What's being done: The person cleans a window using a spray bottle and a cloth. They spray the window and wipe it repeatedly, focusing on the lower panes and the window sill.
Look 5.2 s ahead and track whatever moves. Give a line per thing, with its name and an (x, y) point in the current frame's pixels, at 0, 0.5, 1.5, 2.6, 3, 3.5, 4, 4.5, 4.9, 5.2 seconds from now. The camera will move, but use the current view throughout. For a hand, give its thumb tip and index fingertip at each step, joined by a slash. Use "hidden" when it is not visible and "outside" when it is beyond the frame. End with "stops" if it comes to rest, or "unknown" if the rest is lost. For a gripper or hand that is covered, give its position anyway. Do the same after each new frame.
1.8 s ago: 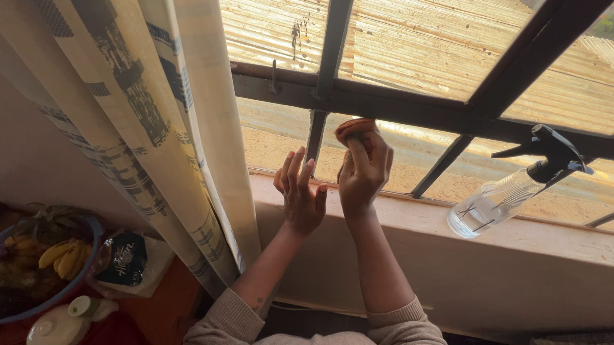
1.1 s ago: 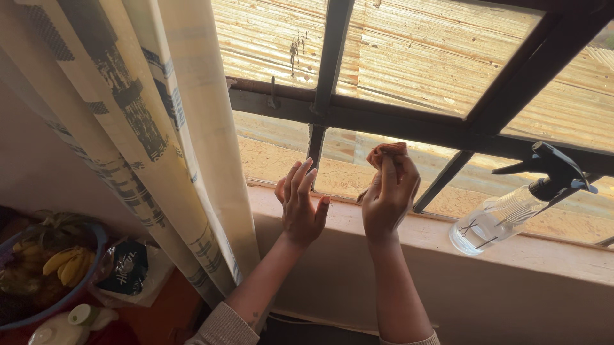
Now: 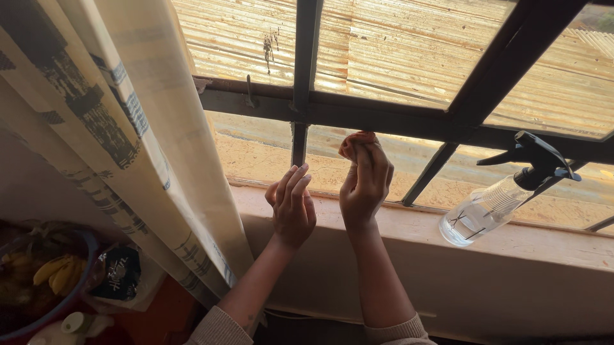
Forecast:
orange and beige cloth: (355, 145) (321, 143) (341, 175) (347, 181) (332, 171) (331, 170) (337, 157) (341, 147) (377, 156) (333, 174)
left hand: (305, 190)/(307, 176) (300, 193)/(301, 175) (316, 199)/(303, 179) (304, 190)/(288, 170) (306, 192)/(288, 170) (306, 194)/(290, 171) (308, 196)/(294, 174) stops
right hand: (363, 157)/(366, 144) (327, 159)/(325, 143) (326, 195)/(312, 187) (347, 199)/(331, 191) (328, 188)/(311, 173) (327, 192)/(310, 176) (339, 179)/(321, 166) (347, 171)/(334, 158) (377, 169)/(370, 160) (344, 188)/(337, 178)

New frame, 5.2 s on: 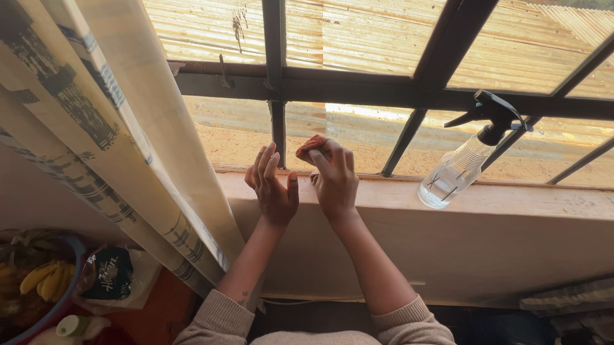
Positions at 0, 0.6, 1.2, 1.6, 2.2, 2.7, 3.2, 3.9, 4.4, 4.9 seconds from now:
orange and beige cloth: (313, 149) (355, 151) (346, 151) (305, 152) (318, 155) (303, 145) (304, 136) (308, 113) (288, 112) (391, 118)
left hand: (293, 173)/(275, 154) (295, 173)/(280, 154) (286, 171)/(282, 153) (283, 172)/(277, 152) (287, 172)/(286, 154) (294, 173)/(287, 154) (298, 174)/(290, 156) (302, 176)/(290, 158) (298, 171)/(289, 159) (297, 172)/(294, 161)
right hand: (325, 161)/(316, 152) (356, 154)/(356, 144) (344, 155)/(343, 146) (311, 159)/(305, 152) (325, 163)/(319, 156) (311, 160)/(304, 148) (311, 145)/(307, 141) (314, 126)/(303, 110) (301, 134)/(285, 114) (387, 126)/(389, 109)

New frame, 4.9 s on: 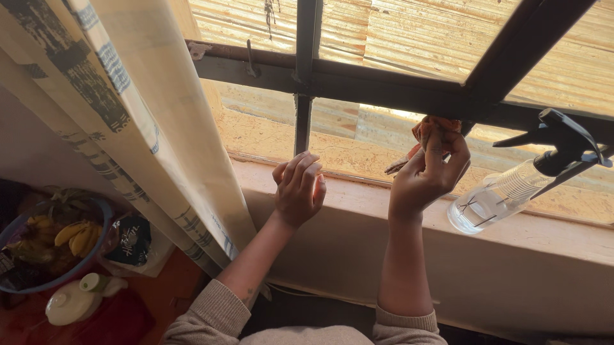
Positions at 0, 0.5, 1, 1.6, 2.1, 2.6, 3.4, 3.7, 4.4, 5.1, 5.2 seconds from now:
orange and beige cloth: (432, 133) (411, 170) (391, 183) (321, 168) (313, 174) (335, 149) (341, 150) (312, 158) (318, 162) (363, 154) (379, 139)
left hand: (320, 176)/(318, 165) (318, 176)/(318, 166) (312, 178)/(317, 168) (298, 174)/(298, 161) (281, 175)/(284, 151) (284, 175)/(285, 153) (285, 170)/(283, 151) (286, 168)/(285, 150) (277, 163)/(276, 149) (301, 168)/(301, 148) (300, 168)/(300, 148)
right hand: (425, 140)/(431, 123) (412, 173)/(417, 159) (390, 194)/(400, 181) (321, 182)/(324, 170) (317, 166)/(312, 161) (317, 162)/(308, 150) (346, 158)/(336, 148) (320, 165)/(312, 159) (325, 164)/(319, 160) (369, 155)/(362, 148) (384, 138)/(378, 133)

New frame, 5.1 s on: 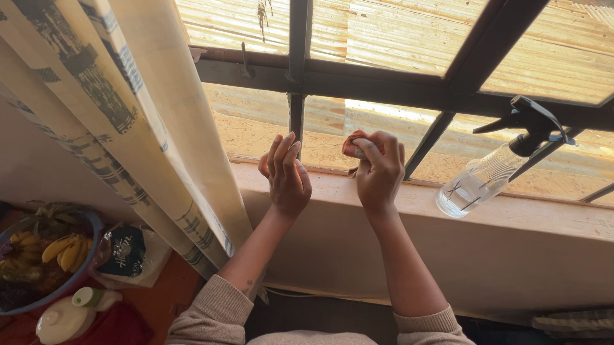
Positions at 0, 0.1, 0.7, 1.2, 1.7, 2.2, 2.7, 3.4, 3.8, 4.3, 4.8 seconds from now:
orange and beige cloth: (355, 147) (370, 131) (322, 111) (401, 127) (405, 147) (391, 171) (388, 216) (372, 217) (342, 201) (331, 199) (339, 199)
clear spray bottle with black trigger: (494, 167) (494, 167) (494, 167) (494, 167) (494, 167) (494, 167) (494, 167) (494, 167) (507, 172) (438, 256) (370, 284)
left hand: (295, 162)/(296, 143) (295, 162)/(294, 142) (297, 160)/(293, 140) (297, 160)/(294, 141) (300, 160)/(295, 141) (301, 161)/(297, 141) (345, 187)/(342, 170) (370, 201)/(382, 197) (331, 182)/(343, 171) (319, 179)/(329, 167) (329, 181)/(345, 167)
right hand: (361, 148)/(354, 140) (374, 130)/(369, 125) (326, 121)/(317, 103) (401, 128)/(402, 113) (405, 142)/(418, 124) (397, 164)/(405, 147) (401, 203)/(398, 184) (427, 206)/(434, 192) (507, 157)/(541, 141) (470, 221)/(466, 182) (343, 253)/(348, 249)

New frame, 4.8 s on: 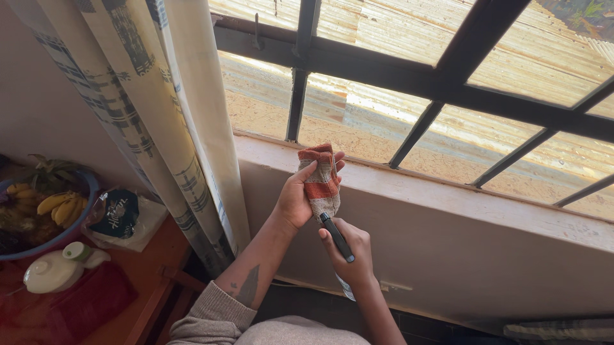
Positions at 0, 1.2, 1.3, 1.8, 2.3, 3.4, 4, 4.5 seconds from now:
orange and beige cloth: (321, 180) (271, 144) (254, 134) (210, 107) (198, 97) (195, 104) (190, 107) (189, 108)
clear spray bottle with black trigger: (343, 261) (298, 233) (287, 227) (271, 209) (270, 201) (243, 209) (232, 192) (257, 195)
cream patterned curtain: (171, 103) (154, 95) (153, 93) (140, 90) (144, 88) (141, 89) (137, 92) (132, 94)
left hand: (314, 161)/(330, 150) (269, 145)/(277, 129) (260, 139)/(265, 122) (201, 80)/(214, 70) (197, 73)/(216, 75) (190, 81)/(213, 83) (186, 81)/(209, 81) (184, 82)/(206, 83)
right hand: (320, 229)/(326, 227) (287, 197)/(286, 196) (273, 191)/(272, 190) (271, 169)/(268, 167) (261, 154)/(265, 165) (238, 165)/(240, 166) (238, 162)/(235, 155) (278, 160)/(276, 157)

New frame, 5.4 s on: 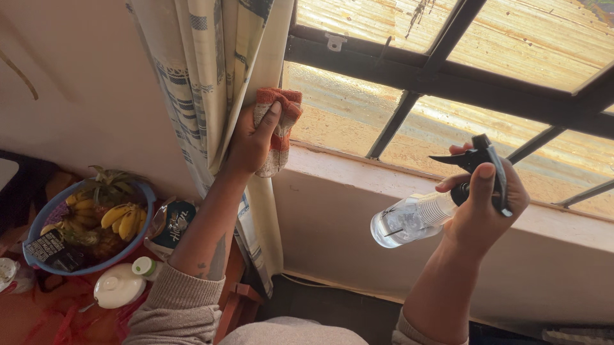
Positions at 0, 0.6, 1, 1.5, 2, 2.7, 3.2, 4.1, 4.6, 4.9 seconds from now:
orange and beige cloth: (277, 129) (278, 128) (279, 129) (279, 131) (369, 157) (360, 94) (360, 98) (328, 128) (311, 95) (306, 85)
clear spray bottle with black trigger: (432, 209) (442, 155) (451, 156) stops
cream patterned curtain: (217, 115) (215, 116) (215, 115) (215, 119) (214, 111) (213, 100) (215, 99) (218, 104) (219, 102) (220, 107)
left hand: (276, 105)/(291, 101) (276, 103)/(291, 100) (279, 105)/(294, 102) (280, 106)/(295, 104) (291, 132)/(294, 109) (272, 119)/(290, 106) stops
right hand: (486, 172)/(467, 159) (484, 102)/(467, 105) (454, 143)/(519, 132) (297, 145)/(301, 135) (371, 140)/(383, 136) (339, 114)/(345, 95) (347, 113)/(347, 96) (326, 144)/(321, 126) (315, 118)/(306, 92) (299, 114)/(291, 89)

